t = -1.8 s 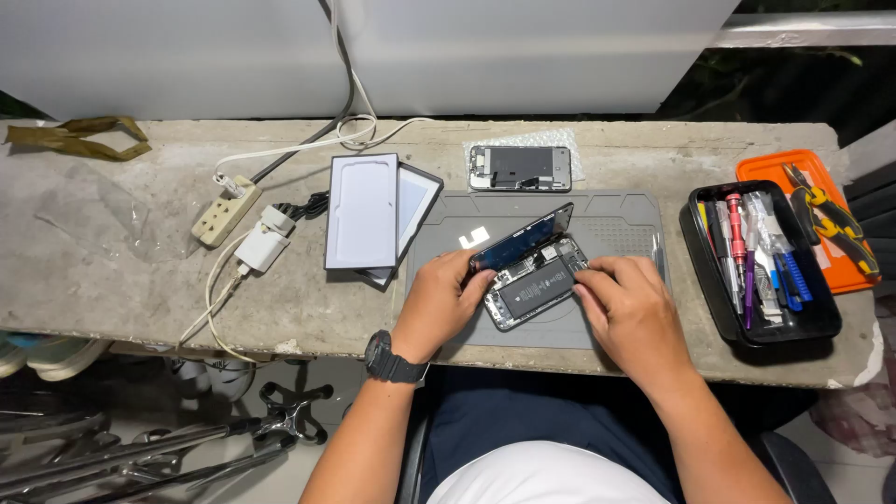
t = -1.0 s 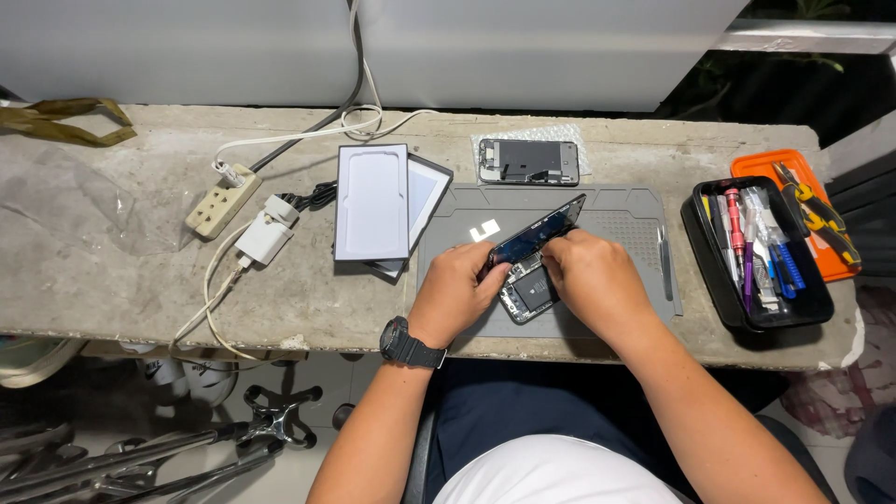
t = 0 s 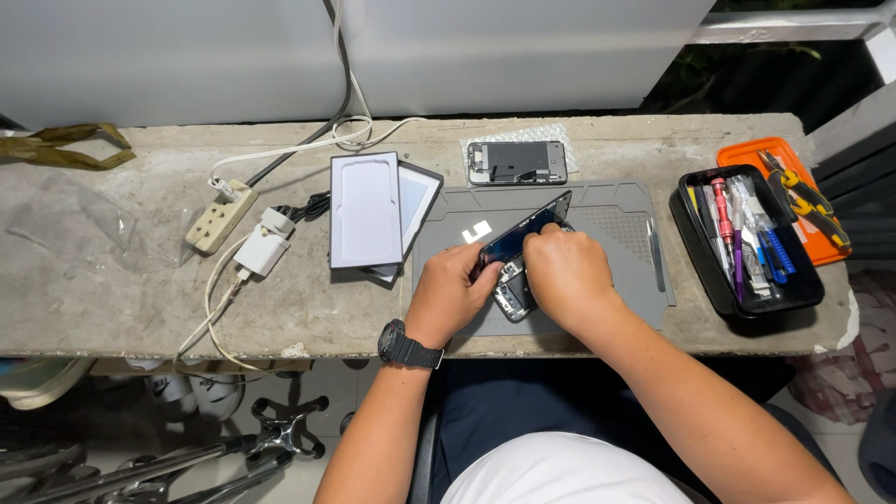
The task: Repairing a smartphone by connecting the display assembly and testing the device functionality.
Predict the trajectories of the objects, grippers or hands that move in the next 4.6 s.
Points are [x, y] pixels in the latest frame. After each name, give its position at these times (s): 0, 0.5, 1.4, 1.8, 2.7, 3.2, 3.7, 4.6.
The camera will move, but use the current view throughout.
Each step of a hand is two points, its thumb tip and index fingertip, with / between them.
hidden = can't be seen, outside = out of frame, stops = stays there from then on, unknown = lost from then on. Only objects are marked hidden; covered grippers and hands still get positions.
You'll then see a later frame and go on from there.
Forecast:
right hand: [549, 255]/[543, 260] [548, 254]/[543, 260] [545, 254]/[542, 264] [559, 245]/[556, 243] [554, 258]/[553, 255] [554, 259]/[550, 259] [555, 253]/[553, 251] [556, 245]/[556, 254]

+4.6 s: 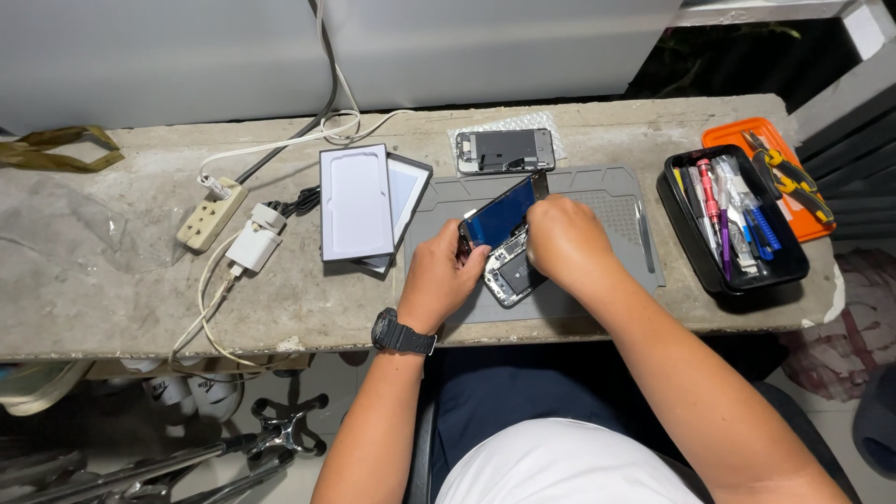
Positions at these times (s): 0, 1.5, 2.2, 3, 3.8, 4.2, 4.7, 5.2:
black smartphone with display assembly: [514, 248] [517, 246] [520, 242] [526, 248] [529, 253] [532, 265] stops
right hand: [547, 231]/[547, 240] [545, 242]/[533, 238] [551, 236]/[545, 235] [557, 242]/[554, 227] [555, 290]/[551, 214] [550, 303]/[561, 237] [551, 304]/[566, 243] [550, 309]/[566, 245]

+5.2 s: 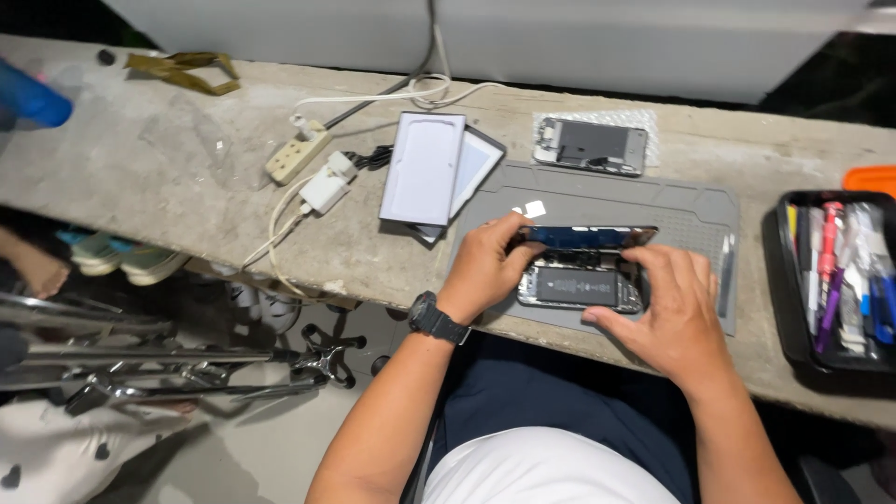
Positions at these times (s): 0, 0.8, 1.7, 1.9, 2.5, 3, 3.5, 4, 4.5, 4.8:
right hand: [589, 320]/[625, 258] [620, 274]/[601, 265] [622, 273]/[600, 272] [621, 273]/[599, 272] [622, 270]/[594, 264] [608, 263]/[593, 259] [594, 258]/[593, 259] [595, 257]/[592, 259] [603, 269]/[591, 267] [607, 270]/[591, 269]

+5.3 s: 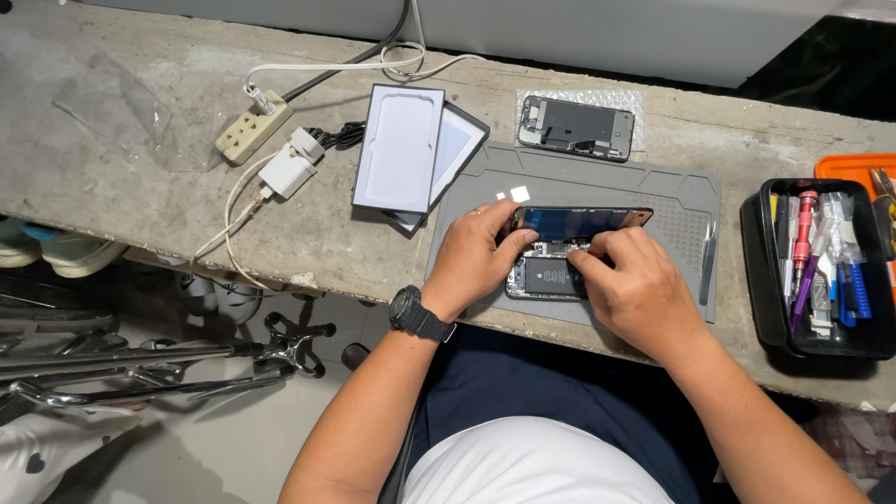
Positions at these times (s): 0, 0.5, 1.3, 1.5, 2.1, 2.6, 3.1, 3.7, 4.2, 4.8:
right hand: [592, 261]/[580, 262] [591, 264]/[577, 265] [610, 268]/[598, 263] [605, 266]/[591, 259] stops

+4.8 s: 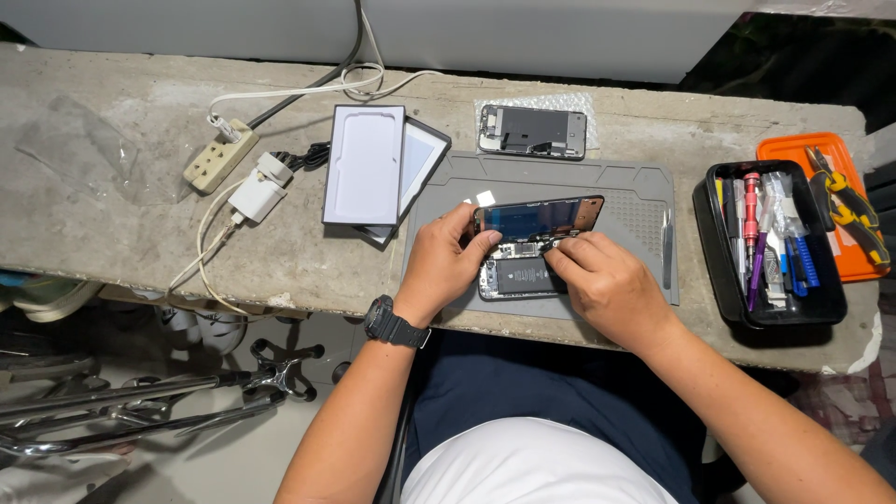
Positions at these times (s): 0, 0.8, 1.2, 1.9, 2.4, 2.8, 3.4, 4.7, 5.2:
black smartphone with display assembly: [535, 253] [534, 254] [533, 254] [533, 253] [534, 252] [533, 252] [539, 257] [547, 270] [540, 278]
left hand: [497, 235]/[490, 229] [497, 235]/[490, 230] [496, 235]/[489, 229] [496, 236]/[489, 231] [495, 235]/[487, 232] [495, 236]/[487, 233] [497, 236]/[488, 234] [502, 311]/[518, 246] [501, 312]/[522, 234]
right hand: [569, 260]/[550, 259] [573, 264]/[550, 259] [569, 262]/[552, 261] [571, 267]/[548, 263] [565, 262]/[546, 264] [561, 263]/[548, 263] [613, 231]/[625, 193] [594, 297]/[586, 267] [558, 317]/[552, 248]

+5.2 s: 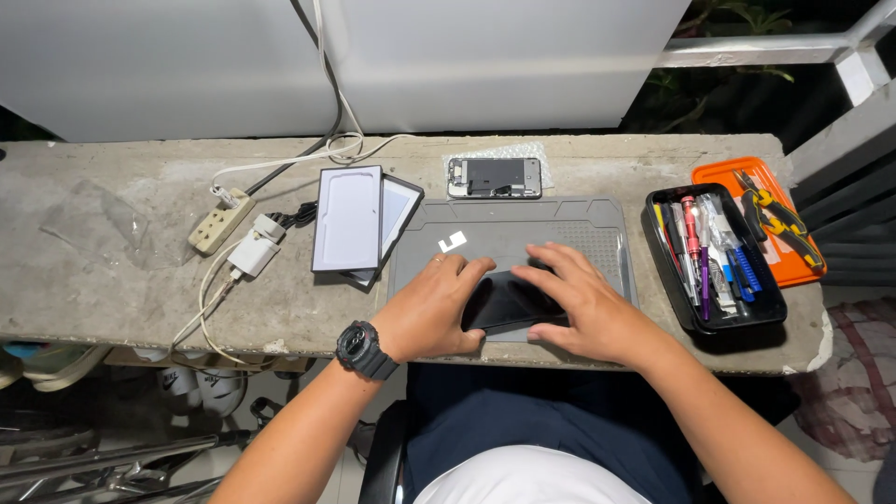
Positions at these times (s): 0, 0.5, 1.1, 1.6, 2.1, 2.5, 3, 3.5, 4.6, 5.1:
black smartphone with display assembly: [510, 301] [502, 300] [500, 304] [501, 300] [512, 294] [532, 238] [516, 240] [509, 254] [466, 264] [488, 245]
left hand: [477, 336]/[489, 263] [472, 336]/[484, 260] [475, 335]/[494, 249] [473, 336]/[492, 251] [480, 323]/[507, 235] [520, 255]/[494, 194] [501, 248]/[533, 220] [471, 242]/[534, 234] [402, 213]/[502, 215] [432, 221]/[521, 214]
right hand: [530, 336]/[517, 273] [518, 329]/[502, 279] [515, 325]/[493, 276] [519, 327]/[501, 281] [522, 327]/[509, 276] [538, 277]/[542, 233] [509, 291]/[532, 237] [507, 299]/[524, 245] [535, 309]/[553, 277] [483, 320]/[519, 250]

